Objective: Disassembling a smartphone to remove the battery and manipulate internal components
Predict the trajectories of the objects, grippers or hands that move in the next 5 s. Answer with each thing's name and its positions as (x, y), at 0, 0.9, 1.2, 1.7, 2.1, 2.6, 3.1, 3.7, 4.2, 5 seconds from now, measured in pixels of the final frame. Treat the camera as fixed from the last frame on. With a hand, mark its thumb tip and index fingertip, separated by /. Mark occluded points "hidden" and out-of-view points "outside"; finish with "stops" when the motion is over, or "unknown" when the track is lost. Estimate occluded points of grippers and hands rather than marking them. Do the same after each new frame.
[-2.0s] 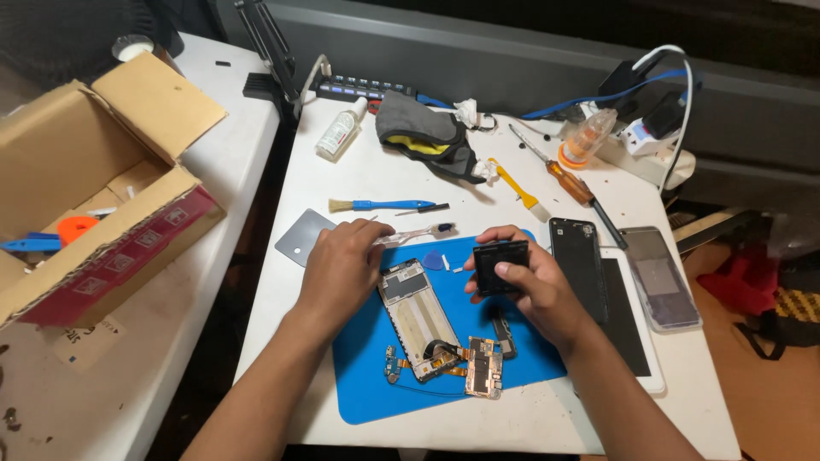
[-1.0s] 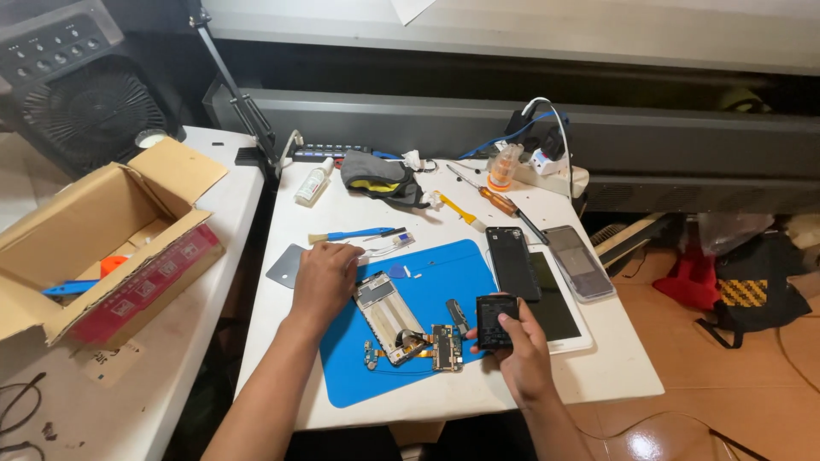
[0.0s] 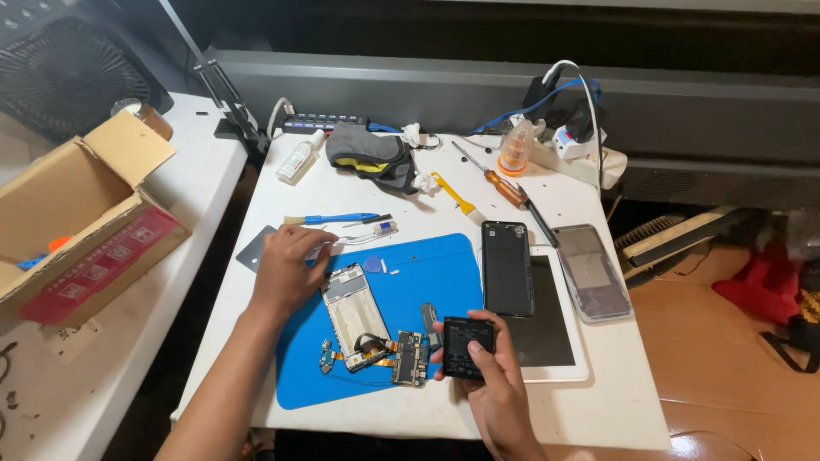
black phone battery: (468, 348) (456, 349) (468, 343) (469, 338) (467, 339) (470, 341) (464, 341) (432, 313) (377, 236) (374, 256)
left hand: (327, 249)/(335, 242) (327, 250)/(332, 241) (331, 252)/(335, 242) (342, 255)/(339, 245) (342, 252)/(340, 249) (345, 253)/(341, 251) (344, 251)/(341, 249) (365, 283)/(374, 276) (370, 229)/(373, 223) (370, 249)/(372, 238)
right hand: (471, 345)/(468, 314) (456, 341)/(449, 317) (465, 345)/(473, 320) (464, 336)/(470, 306) (464, 335)/(468, 310) (465, 336)/(471, 313) (463, 336)/(472, 310) (436, 305)/(431, 298) (410, 229)/(407, 222) (404, 257)/(406, 249)

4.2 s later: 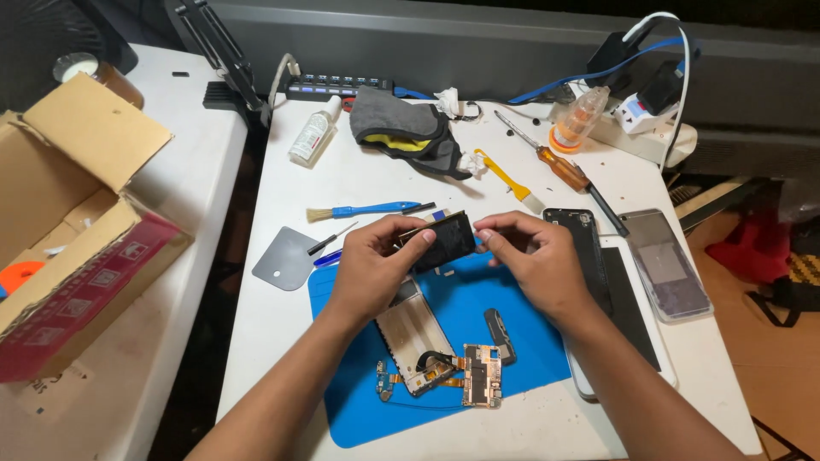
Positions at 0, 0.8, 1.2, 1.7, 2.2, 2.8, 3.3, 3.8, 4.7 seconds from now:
black phone battery: (439, 241) (438, 266) (428, 265) (429, 266) (430, 266) (430, 266) (430, 262) (449, 259) (459, 230)
left hand: (433, 233)/(433, 224) (440, 260)/(438, 245) (422, 240)/(426, 237) (424, 243)/(427, 241) (424, 241)/(427, 241) (424, 244)/(429, 242) (427, 247)/(417, 219) (439, 256)/(436, 221) (423, 245)/(422, 224)
right hand: (481, 231)/(476, 222) (469, 263)/(471, 253) (468, 261)/(461, 238) (464, 267)/(461, 244) (462, 271)/(461, 246) (473, 264)/(463, 240) (471, 264)/(464, 234) (486, 251)/(474, 235) (499, 239)/(494, 224)

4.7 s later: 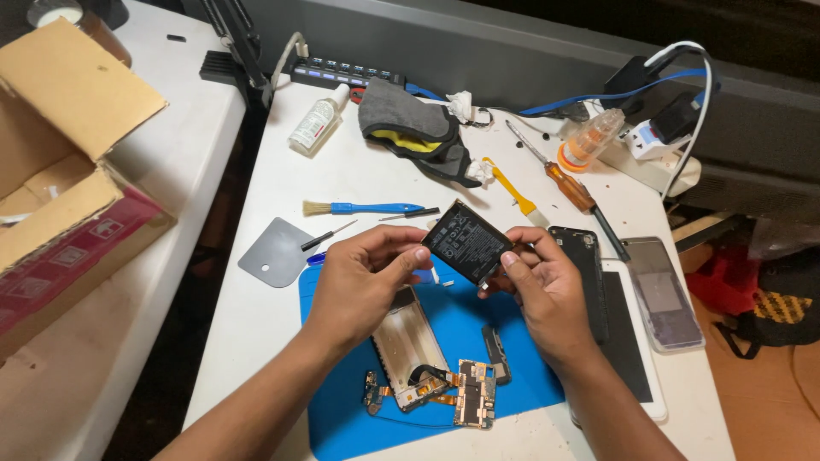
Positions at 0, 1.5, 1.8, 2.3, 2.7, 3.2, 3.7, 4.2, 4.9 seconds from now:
black phone battery: (468, 242) (450, 274) (450, 274) (451, 273) (453, 274) (455, 273) (456, 270) (472, 256) (465, 256)
left hand: (430, 254)/(430, 232) (423, 248)/(434, 233) (422, 251)/(434, 237) (421, 253)/(438, 238) (425, 254)/(436, 232) (418, 254)/(428, 247) (420, 252)/(421, 233) (443, 271)/(439, 227) (435, 260)/(436, 226)
right hand: (508, 255)/(503, 239) (460, 302)/(451, 271) (460, 301)/(449, 271) (457, 300)/(456, 275) (460, 298)/(456, 273) (467, 292)/(460, 274) (470, 289)/(464, 276) (486, 279)/(480, 257) (491, 269)/(491, 240)

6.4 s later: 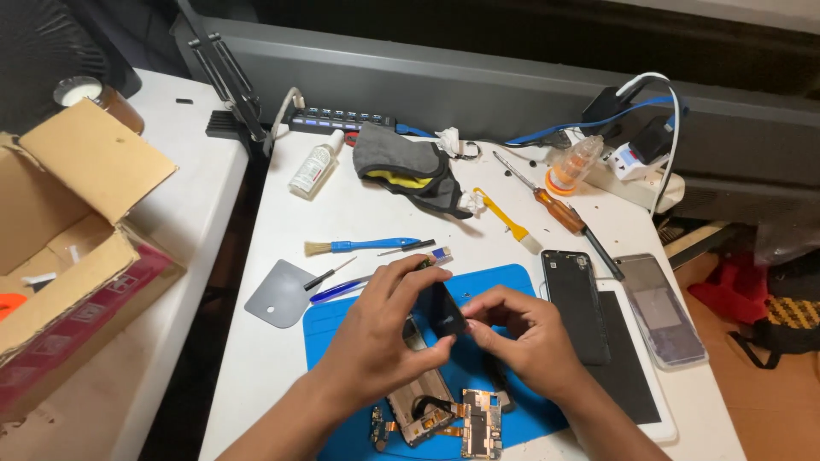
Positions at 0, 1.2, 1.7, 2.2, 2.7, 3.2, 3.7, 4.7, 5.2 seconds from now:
black phone battery: (439, 307) (433, 314) (442, 287) (424, 291) (419, 292) (441, 291) (437, 286) (437, 290) (442, 296)
left hand: (448, 340)/(447, 277) (429, 321)/(464, 304) (427, 291)/(435, 269) (429, 282)/(427, 266) (428, 281)/(423, 261) (424, 282)/(428, 263) (413, 272)/(417, 254) (409, 274)/(418, 263) (423, 288)/(424, 265)
right hand: (468, 327)/(467, 316) (467, 307)/(475, 285) (483, 282)/(487, 272) (470, 293)/(478, 275) (463, 301)/(467, 276) (466, 303)/(471, 254) (479, 289)/(469, 265) (484, 280)/(461, 274) (477, 282)/(460, 267)

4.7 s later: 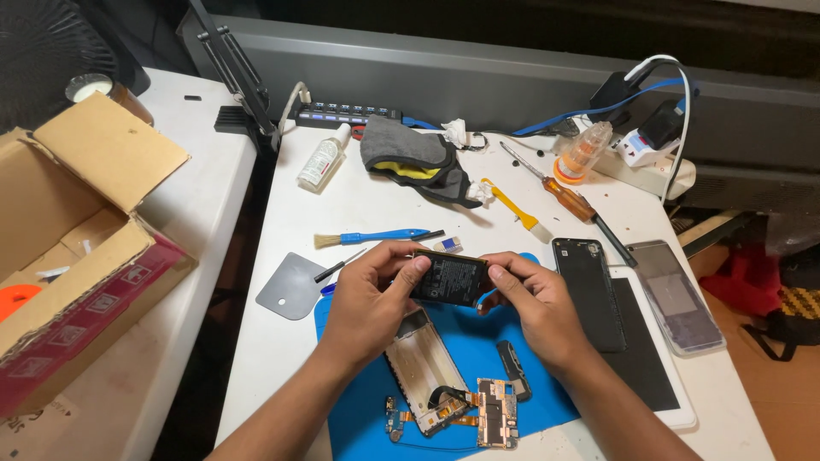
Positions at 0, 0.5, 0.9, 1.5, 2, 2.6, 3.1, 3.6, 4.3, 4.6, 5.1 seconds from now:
black phone battery: (450, 278) (455, 284) (461, 278) (449, 280) (458, 270) (458, 282) (460, 293) stops
left hand: (422, 261)/(430, 251) (436, 275)/(437, 253) (438, 278)/(436, 258) (421, 258)/(426, 257) (439, 279)/(427, 232) (437, 278)/(442, 246) (448, 289)/(451, 265) (449, 289)/(438, 274) (450, 289)/(445, 269) (448, 289)/(451, 266) (447, 289)/(452, 262)
right hand: (497, 267)/(473, 262) (491, 269)/(472, 255) (498, 265)/(477, 253) (477, 294)/(461, 260) (474, 289)/(474, 266) (480, 282)/(484, 257) stops

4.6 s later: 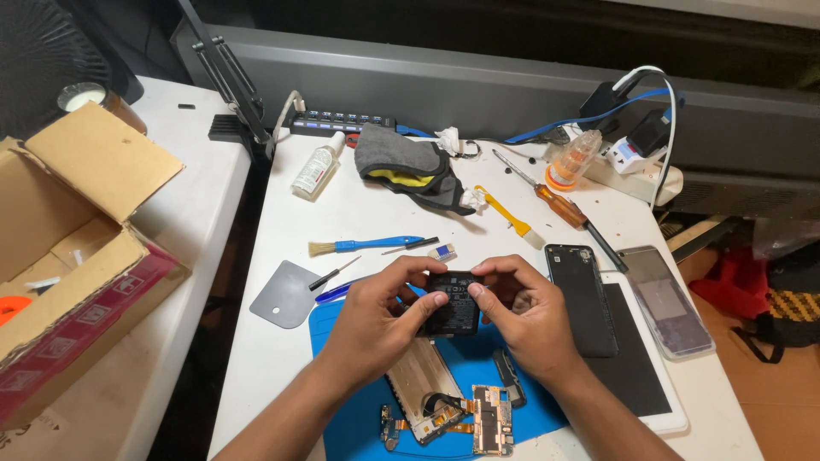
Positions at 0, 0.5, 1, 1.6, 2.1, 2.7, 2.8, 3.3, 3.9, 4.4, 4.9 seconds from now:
black phone battery: (452, 303) (453, 304) (452, 304) (452, 304) (453, 304) (452, 304) (450, 304) (452, 302) (452, 306) (446, 290) (491, 283)
left hand: (443, 297)/(445, 274) (442, 297)/(446, 271) (442, 298)/(446, 273) (441, 297)/(446, 274) (442, 298)/(446, 273) (442, 298)/(445, 273) (441, 296)/(445, 273) (440, 292)/(442, 270) (440, 292)/(444, 274) (428, 281)/(429, 288) (407, 263)/(415, 250)
right hand: (473, 290)/(474, 276) (473, 290)/(469, 273) (472, 290)/(466, 270) (471, 291)/(468, 273) (471, 290)/(468, 273) (471, 291)/(469, 273) (471, 291)/(473, 263) (473, 289)/(468, 271) (472, 289)/(468, 273) (470, 291)/(466, 268) (502, 269)/(487, 250)

